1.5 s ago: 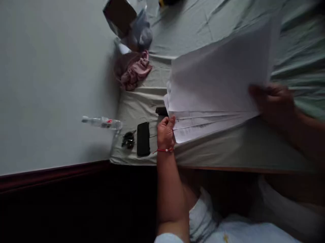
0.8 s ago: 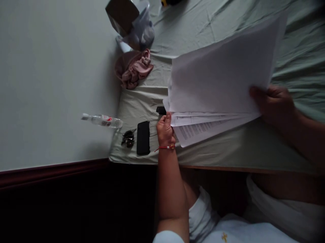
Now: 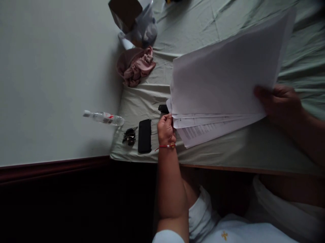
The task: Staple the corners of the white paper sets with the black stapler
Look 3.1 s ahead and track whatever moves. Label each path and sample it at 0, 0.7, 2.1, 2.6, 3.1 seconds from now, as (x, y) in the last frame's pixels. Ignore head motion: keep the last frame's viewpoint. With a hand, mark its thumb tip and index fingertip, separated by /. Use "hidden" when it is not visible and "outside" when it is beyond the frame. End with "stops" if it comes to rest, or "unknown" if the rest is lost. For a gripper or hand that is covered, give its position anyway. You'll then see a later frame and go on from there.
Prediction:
stack of white paper sheets: (225, 86) (227, 82) (222, 86) (219, 97) (217, 104)
left hand: (173, 109)/(171, 117) (173, 108)/(172, 118) (168, 108)/(170, 110) (166, 111)/(167, 108) (161, 109)/(171, 108)

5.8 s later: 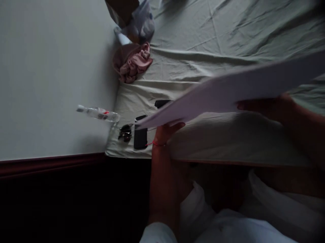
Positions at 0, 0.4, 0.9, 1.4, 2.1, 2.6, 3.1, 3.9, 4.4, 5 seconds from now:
stack of white paper sheets: (223, 92) (223, 88) (216, 83) (219, 82) (222, 86) (224, 82) stops
left hand: (182, 123)/(173, 116) (183, 119)/(175, 115) (176, 111)/(176, 111) (182, 112)/(182, 116) (177, 111)/(174, 115) (173, 109)/(173, 113) (163, 112)/(167, 98) (168, 110)/(169, 98) (167, 113)/(172, 99) (171, 111)/(168, 100)
right hand: (236, 108)/(242, 101) (234, 108)/(243, 93) (235, 100)/(243, 99) (243, 90)/(247, 94) (245, 92)/(250, 93) (246, 93)/(253, 92) (244, 94)/(244, 93) stops

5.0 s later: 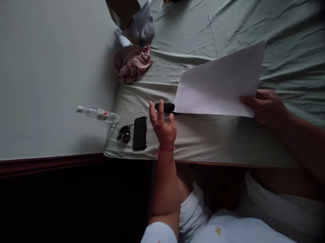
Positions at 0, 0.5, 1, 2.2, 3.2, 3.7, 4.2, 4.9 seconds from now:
stack of white paper sheets: (220, 86) (217, 87) (225, 66) (219, 83) (217, 83) (218, 82) (218, 81) (216, 85)
right hand: (238, 100)/(238, 99) (237, 100)/(238, 99) (247, 91)/(249, 87) (247, 86)/(247, 91) (250, 84)/(250, 94) (251, 82)/(249, 90) (253, 82)/(250, 89) (249, 89)/(247, 93)

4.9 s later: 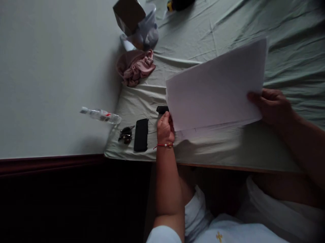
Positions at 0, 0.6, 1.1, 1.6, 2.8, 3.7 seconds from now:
stack of white paper sheets: (217, 91) (214, 81) (223, 128) (219, 103) (216, 91) (220, 99)
left hand: (169, 109)/(172, 113) (174, 121)/(165, 117) (167, 124)/(167, 111) (183, 126)/(175, 120) (182, 116)/(183, 123) (180, 121)/(178, 118)
right hand: (249, 96)/(247, 100) (244, 107)/(254, 107) (240, 105)/(235, 111) (236, 117)/(241, 107) (241, 105)/(244, 107) unknown

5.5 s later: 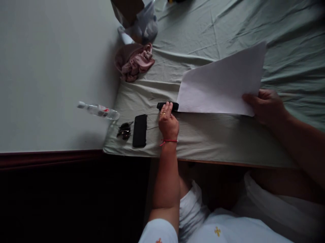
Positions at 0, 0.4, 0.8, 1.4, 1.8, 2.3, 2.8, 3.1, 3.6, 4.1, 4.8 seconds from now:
stack of white paper sheets: (222, 85) (223, 85) (227, 78) (215, 85) (215, 93) (220, 82) (216, 88) (219, 83) (218, 85) (221, 79) (220, 83)
left hand: (170, 116)/(174, 101) (172, 117)/(176, 101) (169, 115)/(173, 101) (162, 107)/(169, 110) (180, 119)/(173, 112) (181, 116)/(180, 114) (177, 109)/(176, 118) (176, 108)/(175, 117) (173, 106)/(173, 115) (177, 109)/(177, 115) (170, 104)/(174, 109)
right hand: (239, 96)/(243, 99) (239, 97)/(242, 99) (243, 94)/(244, 93) (243, 99)/(240, 101) (236, 112)/(243, 108) (239, 100)/(243, 99) unknown

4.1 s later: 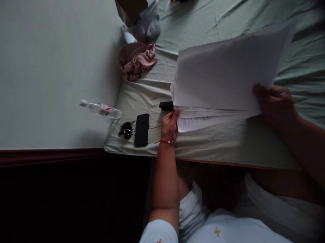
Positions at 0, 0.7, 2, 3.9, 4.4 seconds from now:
stack of white paper sheets: (224, 80) (224, 83) (223, 81) (230, 100) (226, 83)
left hand: (180, 109)/(180, 115) (173, 103)/(177, 109) (176, 105)/(170, 99) (188, 117)/(183, 116) (188, 109)/(187, 110)
right hand: (254, 87)/(252, 94) (256, 89)/(251, 93) (252, 96)/(261, 96) (240, 111)/(247, 103) (246, 97)/(250, 98)

